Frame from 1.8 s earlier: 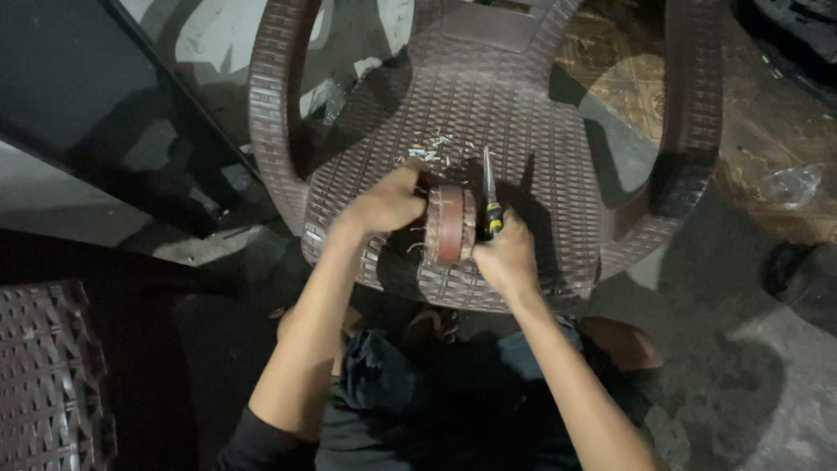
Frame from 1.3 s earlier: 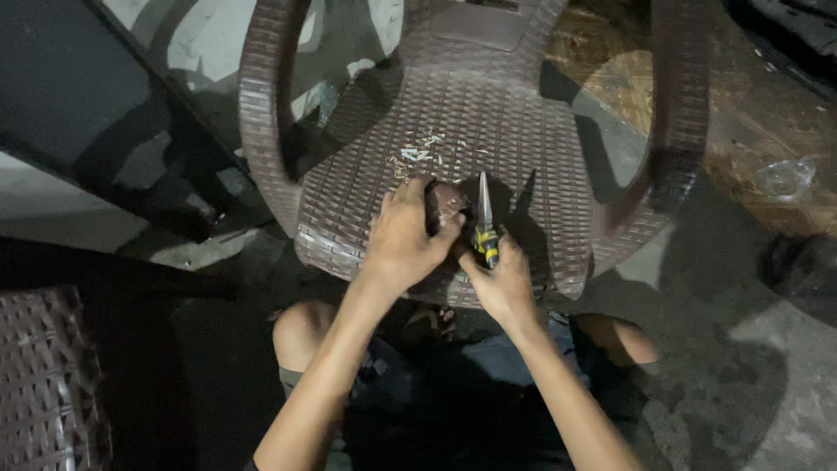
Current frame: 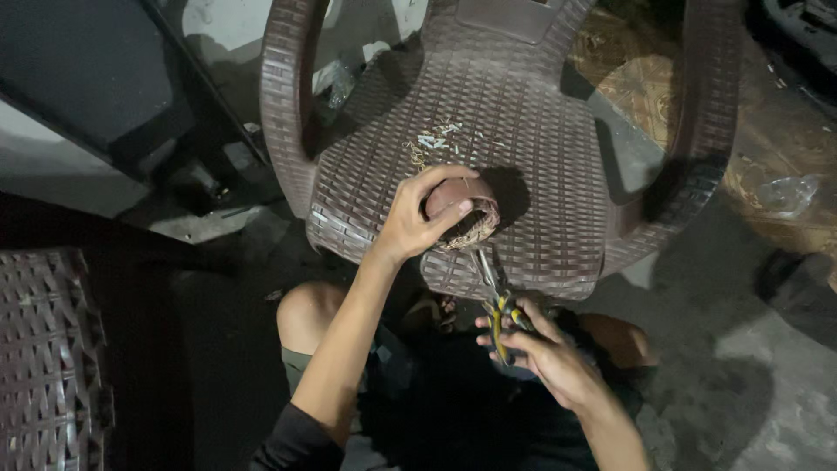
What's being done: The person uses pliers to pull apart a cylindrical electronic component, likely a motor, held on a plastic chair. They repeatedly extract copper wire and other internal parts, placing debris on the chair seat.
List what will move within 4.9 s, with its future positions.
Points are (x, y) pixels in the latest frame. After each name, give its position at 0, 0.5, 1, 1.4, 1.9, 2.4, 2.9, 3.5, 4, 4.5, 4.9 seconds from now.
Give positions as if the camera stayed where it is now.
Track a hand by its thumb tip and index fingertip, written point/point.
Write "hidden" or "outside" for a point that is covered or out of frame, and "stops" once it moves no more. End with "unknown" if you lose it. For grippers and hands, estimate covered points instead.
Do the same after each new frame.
yellow and black needle-nose pliers: (498, 304) (499, 290) (496, 282) (500, 278) (508, 281) (501, 288) (511, 290) (506, 287) (499, 274) (510, 266) (520, 288)
left hand: (470, 206)/(470, 176) (471, 212)/(468, 177) (474, 222)/(471, 179) (472, 223)/(469, 182) (471, 210)/(466, 174) (472, 203)/(467, 173) (473, 206)/(468, 173) (473, 207)/(470, 173) (473, 201)/(464, 170) (470, 197)/(454, 164) (458, 181)/(440, 156)
right hand: (507, 335)/(497, 303) (509, 323)/(495, 301) (502, 300)/(488, 295) (512, 302)/(499, 290) (520, 309)/(507, 308) (511, 316)/(500, 305) (518, 321)/(520, 285) (503, 318)/(508, 290) (491, 304)/(501, 288) (517, 303)/(509, 272) (521, 323)/(516, 292)

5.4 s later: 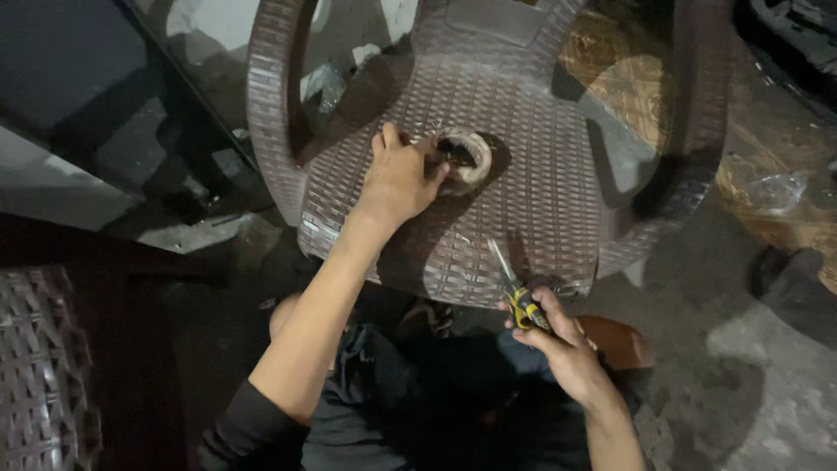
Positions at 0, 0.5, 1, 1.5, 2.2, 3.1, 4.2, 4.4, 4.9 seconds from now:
reddish cylindrical motor stator: (459, 161) (487, 107) (484, 110) (469, 132) (462, 220) (465, 224) stops
yellow and black needle-nose pliers: (517, 294) (528, 296) (520, 304) (526, 303) (510, 290) (482, 274) stops
left hand: (452, 167)/(442, 134) (470, 106)/(433, 130) (474, 104)/(444, 118) (462, 131)/(431, 102) (432, 237)/(438, 188) (438, 244)/(448, 187) (442, 238)/(438, 198) (443, 238)/(441, 199) (446, 240)/(449, 168)
right hand: (520, 330)/(517, 302) (529, 326)/(524, 299) (522, 339)/(537, 305) (522, 337)/(519, 315) (514, 325)/(528, 295) (485, 312)/(499, 279) (484, 304)/(497, 273) (488, 298)/(500, 265) (481, 297)/(499, 273)

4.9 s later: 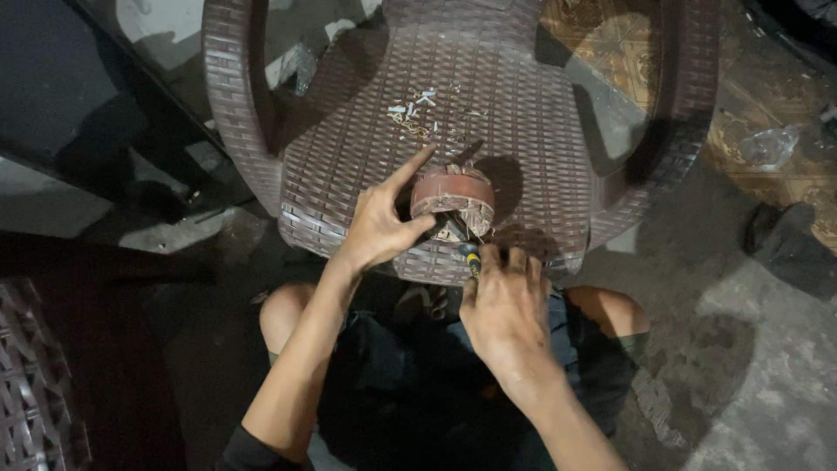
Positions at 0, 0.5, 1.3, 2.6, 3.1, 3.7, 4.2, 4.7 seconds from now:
left hand: (429, 224)/(427, 146) (445, 208)/(421, 185) (450, 219)/(424, 183) (454, 220)/(423, 190) (439, 215)/(410, 175) (434, 205)/(402, 171) (431, 209)/(395, 166) (460, 217)/(440, 163)
right hand: (470, 280)/(486, 253) (470, 290)/(481, 255) (461, 283)/(478, 255) (453, 250)/(490, 254) (460, 243)/(495, 255) (448, 260)/(465, 287) (459, 269)/(470, 286) (453, 254)/(470, 288)

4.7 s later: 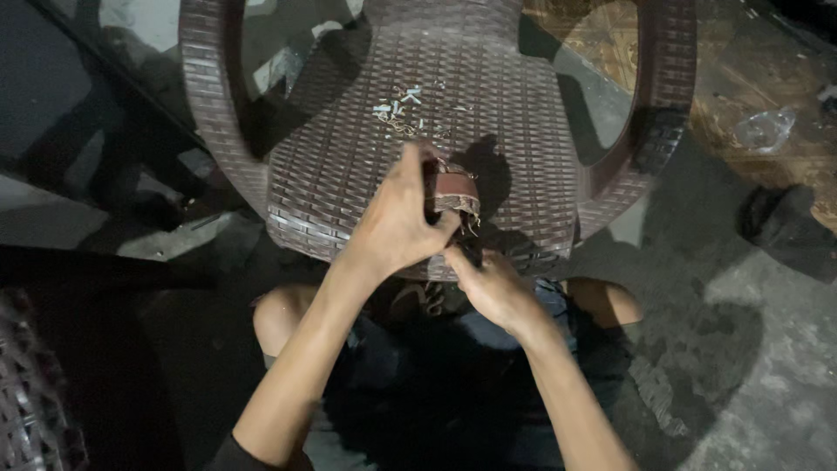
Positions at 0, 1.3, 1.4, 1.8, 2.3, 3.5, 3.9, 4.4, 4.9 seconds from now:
reddish cylindrical motor stator: (451, 196) (431, 193) stops
yellow and black needle-nose pliers: (464, 249) (444, 241) (444, 242) (446, 247) (458, 250) (466, 259) (467, 263) (474, 264) (477, 260)
left hand: (449, 211)/(427, 158) (417, 165)/(398, 189) (421, 166)/(404, 187) (424, 167)/(403, 190) (426, 171)/(410, 187) (426, 170)/(405, 191) (422, 167)/(404, 189) stops
right hand: (445, 249)/(463, 282) (434, 253)/(449, 274) (437, 252)/(445, 271) (447, 262)/(437, 281) (457, 277)/(484, 259) (455, 275)/(461, 287) (471, 285)/(492, 265) (476, 290)/(487, 300) (483, 285)/(490, 294)

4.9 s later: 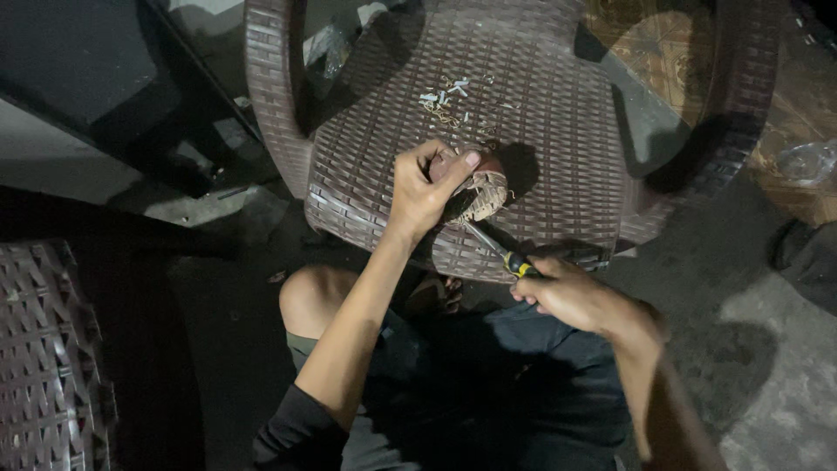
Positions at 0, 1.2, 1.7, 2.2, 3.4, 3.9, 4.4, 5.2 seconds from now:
yellow and black needle-nose pliers: (513, 262) (505, 275) (514, 267) (502, 247) (517, 262) (501, 264) (493, 260) (503, 262)
left hand: (473, 159)/(456, 178) (473, 157)/(456, 175) (473, 160)/(460, 176) (473, 159)/(457, 174) (458, 141)/(449, 171) (460, 142)/(446, 174) (461, 147)/(454, 173) (470, 149)/(452, 179)
right hand: (517, 288)/(522, 298) (505, 295)/(491, 298) (511, 288)/(531, 255) (497, 263)/(519, 220) (519, 288)/(540, 249) (503, 295)/(520, 248) (500, 284)/(506, 262) (500, 282)/(495, 278)

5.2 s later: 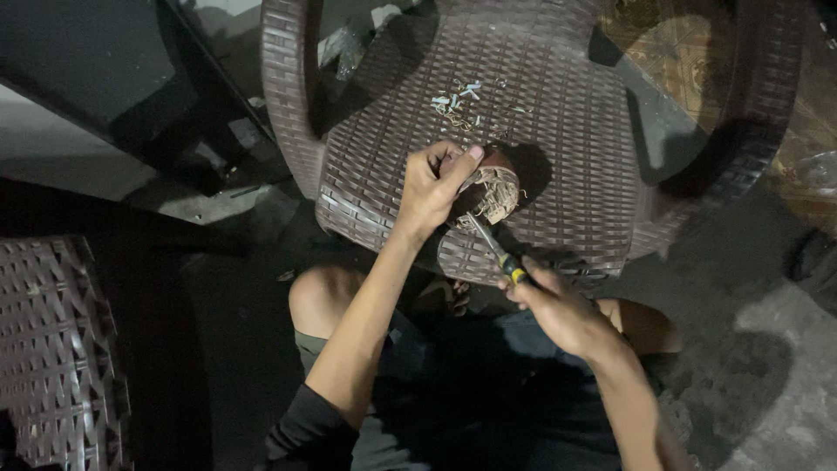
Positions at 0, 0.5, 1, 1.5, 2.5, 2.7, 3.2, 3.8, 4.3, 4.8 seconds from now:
yellow and black needle-nose pliers: (509, 264) (499, 260) (502, 255) (492, 250) (501, 253) (499, 257) (482, 256) (482, 251) (488, 253) (477, 249)
left hand: (477, 151)/(459, 181) (473, 150)/(457, 180) (475, 155)/(460, 179) (473, 161)/(459, 182) (473, 156)/(455, 183) (474, 158)/(456, 184) (476, 168)/(451, 190) stops
right hand: (505, 285)/(500, 280) (492, 276)/(516, 229) (491, 262)/(515, 241) (493, 261)/(497, 276) (505, 275)/(517, 244) (502, 274)/(522, 251) (480, 263)/(477, 281) (480, 238)/(473, 257) (478, 230)/(467, 246) (466, 241)/(459, 253)

